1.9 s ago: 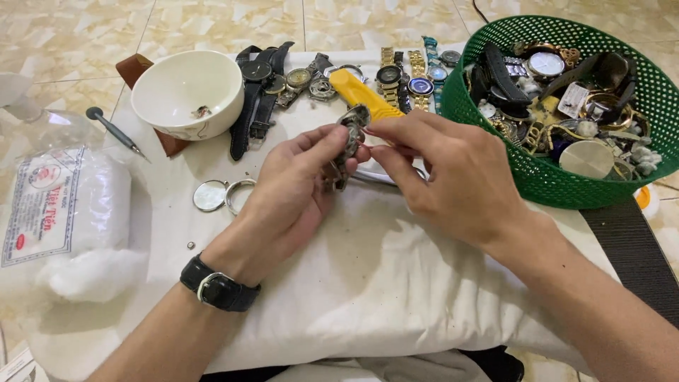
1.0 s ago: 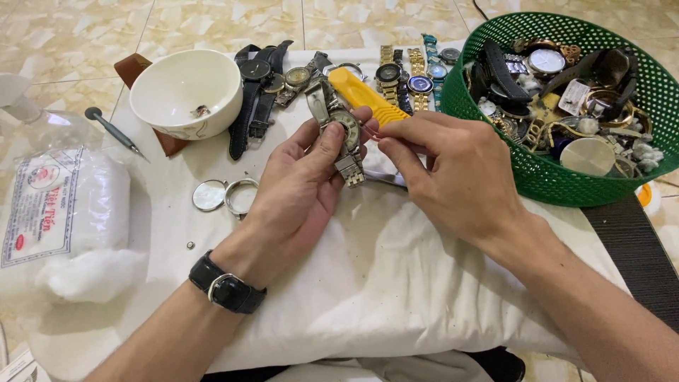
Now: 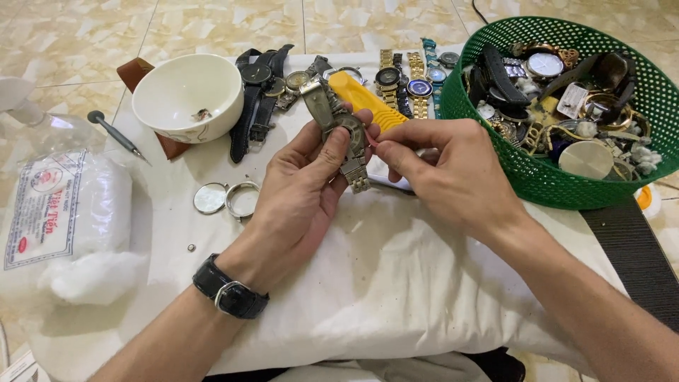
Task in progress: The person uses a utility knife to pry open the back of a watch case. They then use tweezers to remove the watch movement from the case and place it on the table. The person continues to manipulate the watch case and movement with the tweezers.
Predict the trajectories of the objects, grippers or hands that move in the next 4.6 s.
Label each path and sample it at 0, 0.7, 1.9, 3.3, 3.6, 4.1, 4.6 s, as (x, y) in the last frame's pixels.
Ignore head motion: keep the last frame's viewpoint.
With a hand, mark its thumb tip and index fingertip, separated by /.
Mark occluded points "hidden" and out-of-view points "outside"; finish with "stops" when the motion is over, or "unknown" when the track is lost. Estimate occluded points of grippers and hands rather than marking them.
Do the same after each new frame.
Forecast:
silver metal-band watch: (344, 136) (341, 135) (338, 150) (344, 145) stops
left hand: (340, 136)/(354, 112) (331, 131)/(353, 114) (337, 133)/(358, 132) (341, 131)/(354, 132) (341, 136)/(344, 131) (342, 138)/(352, 134) (347, 142)/(356, 130)

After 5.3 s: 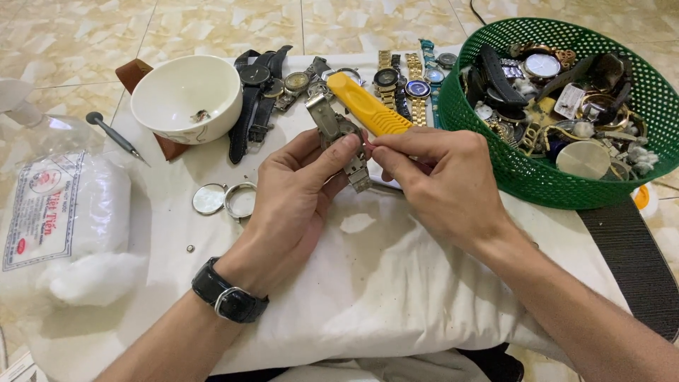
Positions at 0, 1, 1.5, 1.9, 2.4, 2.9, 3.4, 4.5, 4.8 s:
silver metal-band watch: (344, 141) (351, 141) (358, 143) (361, 143) (362, 146) stops
red tweezers: (370, 146) (404, 134) (393, 134) (393, 136) (395, 134) (397, 133) (395, 135) (390, 135) (389, 134)
left hand: (347, 147)/(350, 133) (362, 156)/(361, 127) (363, 163)/(354, 127) (362, 165)/(359, 131) (362, 164)/(359, 131) (365, 166)/(360, 134) (365, 166)/(373, 139) (364, 165)/(368, 142) (362, 166)/(362, 138)
right hand: (377, 154)/(367, 141) (385, 156)/(374, 145) (383, 163)/(377, 162) (381, 162)/(383, 161) (385, 168)/(383, 166) (385, 166)/(378, 165) (385, 166)/(384, 169) (381, 161)/(380, 169) (380, 160)/(380, 171)

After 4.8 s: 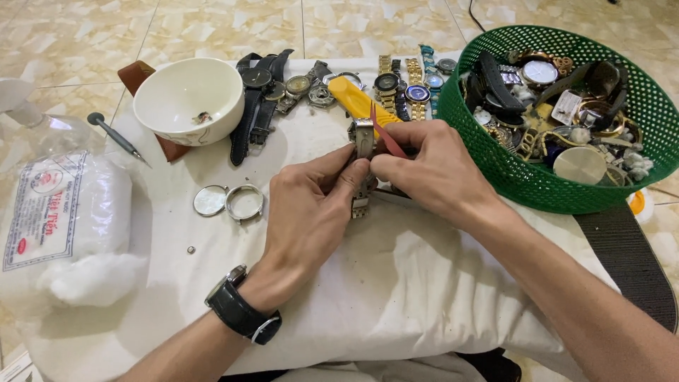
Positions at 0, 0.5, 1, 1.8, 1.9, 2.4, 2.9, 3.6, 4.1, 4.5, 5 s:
silver metal-band watch: (363, 155) (361, 157) (358, 163) (363, 159) (360, 161) (366, 157) (354, 159) (357, 161) (335, 148) stops
red tweezers: (388, 139) (392, 138) (390, 140) (405, 132) (406, 133) (416, 124) (406, 138) (398, 141) (380, 148) (367, 153) (365, 155)
left hand: (362, 170)/(362, 142) (361, 169)/(358, 149) (355, 159)/(360, 150) (360, 165)/(361, 138) (357, 160)/(361, 143) (360, 161)/(365, 141) (348, 152)/(352, 143) (352, 158)/(351, 141) (324, 141)/(330, 131) (323, 139)/(338, 130) (328, 141)/(338, 130)
right hand: (379, 164)/(379, 175) (377, 168)/(387, 175) (379, 166)/(391, 164) (384, 163)/(384, 167) (380, 167)/(383, 163) (389, 164)/(391, 169) (378, 162)/(374, 160) (384, 158)/(389, 175) (391, 140)/(383, 150) (375, 162)/(376, 178) (373, 164)/(376, 183)

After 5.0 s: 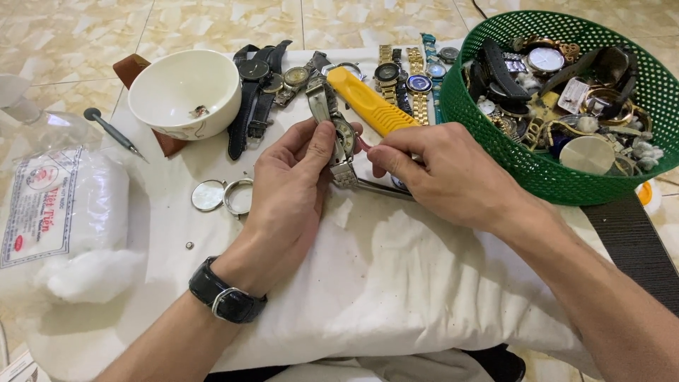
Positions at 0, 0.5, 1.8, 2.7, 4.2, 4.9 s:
red tweezers: (366, 146) (404, 124) (414, 120) (373, 129) stops
left hand: (328, 131)/(338, 121) (340, 138)/(341, 118) (331, 133)/(341, 122) (319, 125)/(331, 122) (332, 134)/(334, 119) (336, 139)/(335, 116)
right hand: (374, 155)/(378, 175) (367, 146)/(367, 138) (382, 133)/(386, 144) (383, 142)/(385, 142) (383, 132)/(386, 136) (381, 133)/(385, 140)

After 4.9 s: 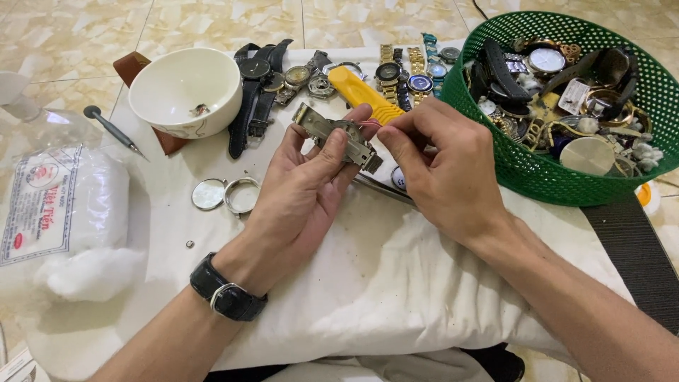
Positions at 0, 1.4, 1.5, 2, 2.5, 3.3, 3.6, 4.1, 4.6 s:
red tweezers: (371, 124) (376, 130) (374, 130) (373, 130) (373, 131) (375, 130) (377, 126) (388, 128) (395, 135)
left hand: (337, 139)/(336, 116) (341, 139)/(334, 126) (341, 140)/(334, 127) (342, 141)/(332, 128) (349, 147)/(332, 131) (347, 146)/(337, 131) (342, 142)/(337, 129) (342, 137)/(351, 122) (340, 137)/(343, 122)
right hand: (382, 133)/(386, 140) (386, 137)/(385, 143) (387, 137)/(386, 144) (383, 140)/(389, 147) (385, 142)/(393, 147) (388, 138)/(397, 149) (384, 137)/(393, 139) (380, 141)/(388, 138) (377, 143)/(387, 142)

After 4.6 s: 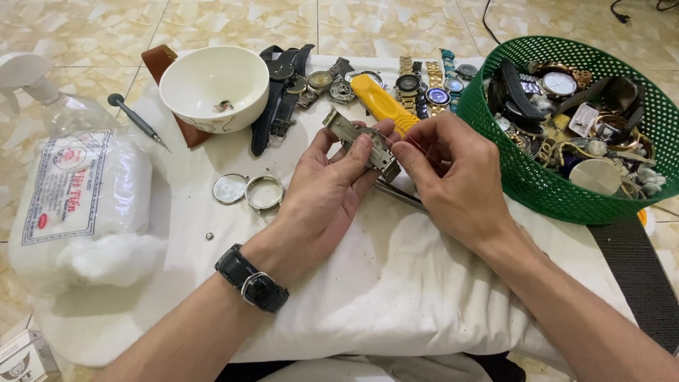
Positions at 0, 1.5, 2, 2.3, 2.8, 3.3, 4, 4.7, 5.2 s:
red tweezers: (414, 143) (410, 137) (411, 139) (411, 141) (404, 130) stops
right hand: (396, 151)/(405, 150) (396, 147)/(402, 161) (395, 150)/(400, 160) (392, 153)/(400, 159) (401, 143)/(403, 156) (397, 148)/(407, 156) (399, 144)/(403, 152) (402, 143)/(408, 153) (415, 139)/(411, 138)

